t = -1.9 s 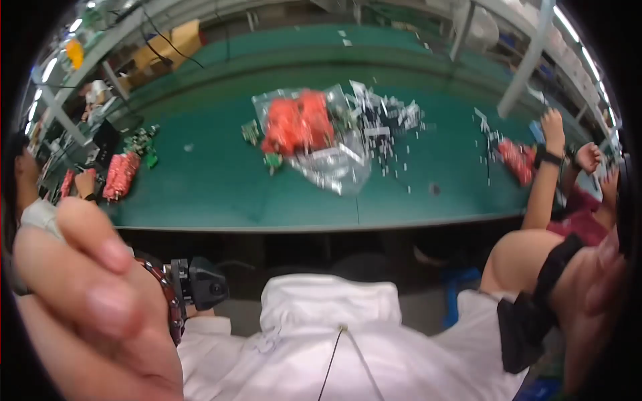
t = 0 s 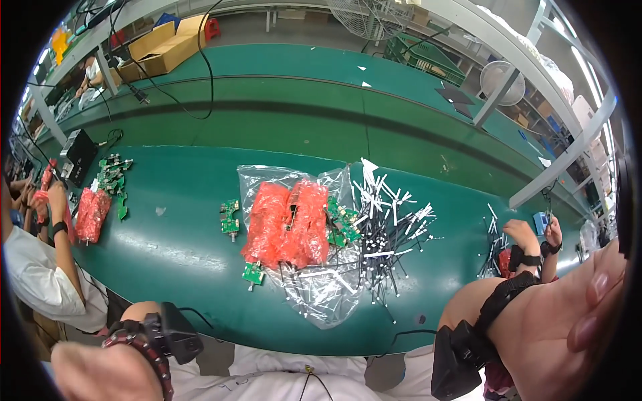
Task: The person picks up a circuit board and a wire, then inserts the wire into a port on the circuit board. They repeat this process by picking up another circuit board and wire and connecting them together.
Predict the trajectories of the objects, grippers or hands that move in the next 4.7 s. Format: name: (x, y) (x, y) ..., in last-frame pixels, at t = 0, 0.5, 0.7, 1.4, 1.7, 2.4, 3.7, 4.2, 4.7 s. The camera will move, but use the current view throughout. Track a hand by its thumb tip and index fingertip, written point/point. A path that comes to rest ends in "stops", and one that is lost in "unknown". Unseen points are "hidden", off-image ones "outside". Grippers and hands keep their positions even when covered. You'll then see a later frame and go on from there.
green circuit board: (342, 223) (342, 223) (342, 223) (342, 223) (342, 223) (339, 238) (340, 232) (335, 225) (332, 217)
pile of black wires with white tags: (389, 233) (389, 233) (389, 233) (389, 233) (390, 231) (397, 240) (408, 238) (405, 240) (407, 232)
right hand: (492, 336)/(512, 312) (488, 333)/(508, 313) (487, 339)/(508, 320) (358, 281)/(352, 261) (373, 276)/(368, 263) (379, 231)/(376, 222) (355, 239)/(355, 234) (385, 232)/(392, 227) (385, 239)/(389, 229)

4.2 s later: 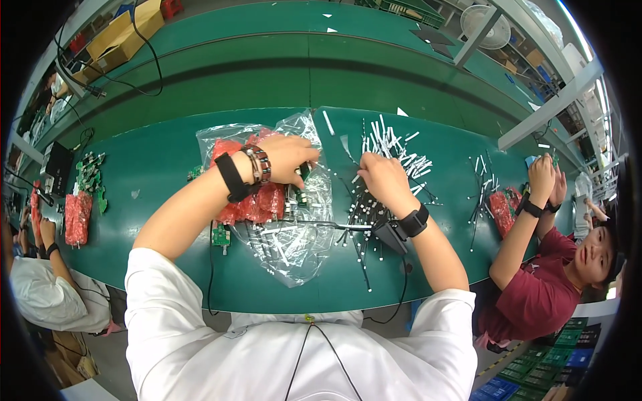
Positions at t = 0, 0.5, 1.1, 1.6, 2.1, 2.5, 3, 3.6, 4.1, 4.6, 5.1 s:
green circuit board: (304, 170) (298, 162) (245, 143) (359, 215) (387, 175) (407, 172) (408, 177) (312, 143) (220, 148) (233, 144) (234, 129)
thin black wire with white tag: hidden hidden hidden hidden hidden hidden hidden hidden hidden (343, 164) (363, 174)
left hand: (303, 187)/(306, 160) (299, 169)/(302, 152) (243, 142)/(239, 130) (348, 231)/(359, 219) (386, 190)/(393, 171) (407, 187)/(412, 170) (406, 190)/(409, 171) (314, 160)/(306, 131) (223, 160)/(215, 126) (220, 162)/(216, 136) (220, 148)/(215, 125)
right hand: (362, 173)/(368, 168) (358, 180)/(360, 169) (337, 202)/(337, 182) (379, 232)/(383, 195) (401, 176)/(394, 159) (418, 176)/(412, 161) (418, 179)/(415, 170) (402, 180)/(398, 172) (334, 209)/(334, 196) (342, 197)/(344, 193) (371, 185)/(380, 180)

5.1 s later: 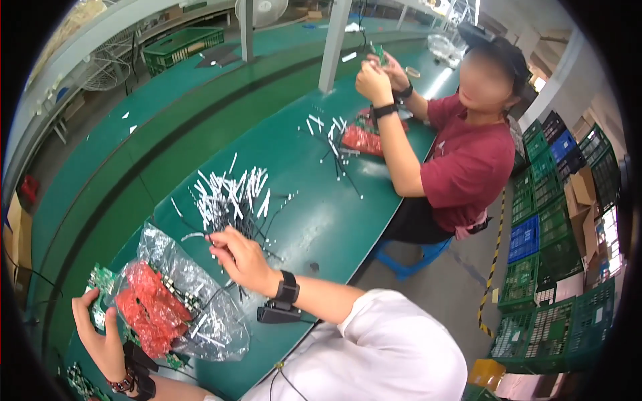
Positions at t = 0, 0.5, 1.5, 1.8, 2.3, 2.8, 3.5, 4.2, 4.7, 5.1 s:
green circuit board: (100, 291) (103, 283) (204, 264) (204, 270) (225, 235) (225, 221) (206, 228) (205, 236) (202, 238) (211, 235)
red bubble wrap sheet: (160, 299) (160, 299) (160, 299) (160, 299) (160, 299) (160, 299) (160, 299) (155, 286) stops
thin black wire with white tag: (201, 236) (204, 229) (232, 221) (231, 222) (243, 203) (255, 204) (233, 209) (225, 216) (221, 217) (222, 210)
left hand: (106, 307)/(93, 295) (104, 306)/(87, 291) (193, 291)/(175, 274) (182, 297)/(166, 275) (114, 296)/(101, 285) (151, 283)/(136, 265) (90, 322)/(74, 308) (164, 292)/(134, 288) stops
right hand: (215, 236)/(215, 227) (218, 236)/(219, 229) (224, 251)/(219, 246) (232, 241)/(236, 248) (244, 211)/(246, 226) (248, 203)/(250, 223) (228, 213)/(229, 229) (219, 223)/(226, 236) (216, 223)/(223, 237) (230, 217)/(228, 223)

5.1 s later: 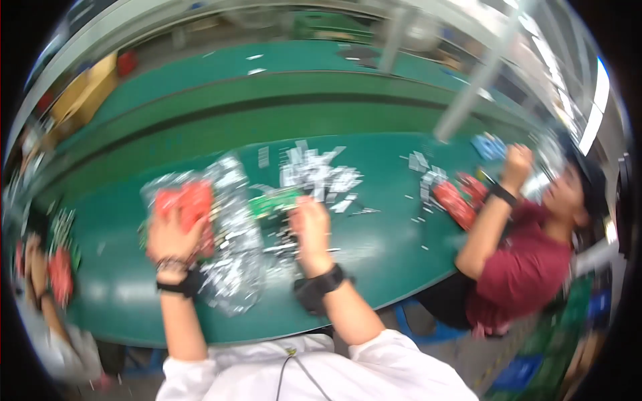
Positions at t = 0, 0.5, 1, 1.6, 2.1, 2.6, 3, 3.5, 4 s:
green circuit board: (275, 204) (275, 196) (278, 196) (273, 205) (238, 265) (258, 246) (286, 214) (278, 213) (264, 217)
red bubble wrap sheet: (198, 213) (194, 206) (200, 211) (209, 208) (223, 213) (202, 195) (199, 190) (188, 186) (174, 163)
red bubble-wrapped bundle: (167, 209) (144, 252) (146, 241) (180, 251) (163, 226) (160, 229) (157, 223) (159, 217) (161, 211)
thin black wire with white tag: (298, 189) (304, 182) (308, 183) (301, 190) (239, 232) (261, 214) (302, 186) (293, 172) hidden
clear plastic bag: (219, 236) (219, 236) (219, 236) (213, 248) (209, 241) (211, 242) (205, 236) stops
left hand: (200, 221)/(174, 200) (200, 225)/(177, 204) (210, 223)/(176, 184) (212, 236)/(194, 189) (220, 239)/(211, 196) (212, 215)/(191, 187) (206, 206)/(188, 185) (182, 182)/(177, 184) (168, 131)/(172, 140)
right hand: (301, 199)/(296, 203) (302, 189)/(298, 203) (304, 189)/(300, 203) (295, 195)/(293, 211) (245, 244)/(249, 250) (266, 225)/(268, 233) (297, 195)/(301, 208) (290, 182)/(301, 181) (260, 205)/(260, 176)

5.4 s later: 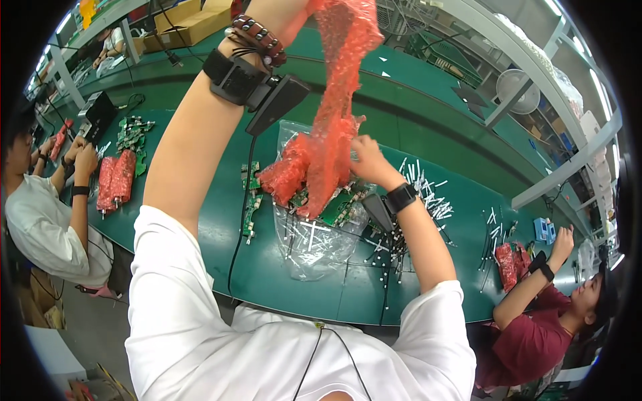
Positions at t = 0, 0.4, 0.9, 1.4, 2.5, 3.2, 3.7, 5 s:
red bubble wrap sheet: (336, 95) (327, 111) (309, 112) (332, 187) (309, 318) (316, 351) (312, 338) (500, 10)
left hand: outside outside (317, 121)/(312, 96) (327, 200)/(335, 168) (312, 306)/(326, 307) (325, 328)/(334, 341) (319, 317)/(332, 321) (234, 199)/(241, 201)
right hand: (339, 158)/(342, 143) (340, 137)/(336, 127) (341, 93)/(334, 82) (328, 172)/(341, 144) (310, 348)/(316, 330) (311, 367)/(329, 351) (307, 348)/(315, 332) (528, 29)/(533, 27)

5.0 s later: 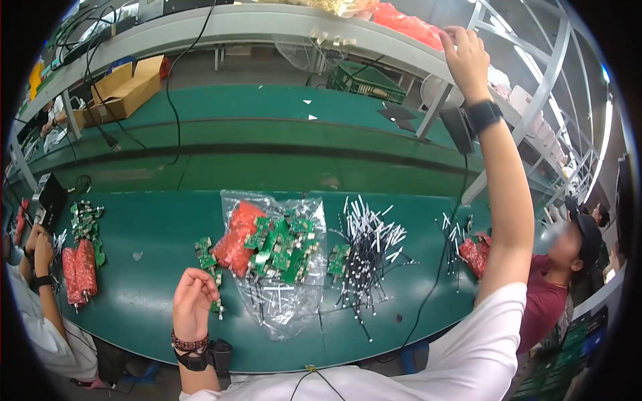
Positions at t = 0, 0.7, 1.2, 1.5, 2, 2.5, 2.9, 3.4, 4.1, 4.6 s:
green circuit board: (206, 252) (206, 252) (192, 253) (178, 254) (172, 243) (200, 233) (260, 231) (342, 239) (342, 240) (202, 273)
green circuit board: (216, 291) (216, 291) (198, 296) (189, 297) (176, 291) (198, 292) (255, 292) (323, 270) (318, 289) (207, 299)
thin black wire with white tag: hidden hidden hidden hidden hidden (337, 267) (375, 260) (394, 260) (408, 279) (339, 237)
left hand: (195, 277)/(202, 278) (210, 283)/(192, 258) (190, 273)/(194, 259) (176, 272)/(180, 263) (168, 254)/(166, 250) (181, 248)/(178, 246) (240, 242)/(237, 241) (331, 238)/(337, 241) (339, 245)/(332, 250) (197, 236)/(215, 250)
right hand: (439, 36)/(444, 32) (325, 363)/(307, 348) (310, 347)/(299, 328) (305, 349)/(298, 330) (328, 292)/(326, 283) (334, 282)/(333, 275) (369, 261)/(373, 257) (383, 254)/(370, 257) (390, 251)/(376, 251) (339, 243)/(332, 235)

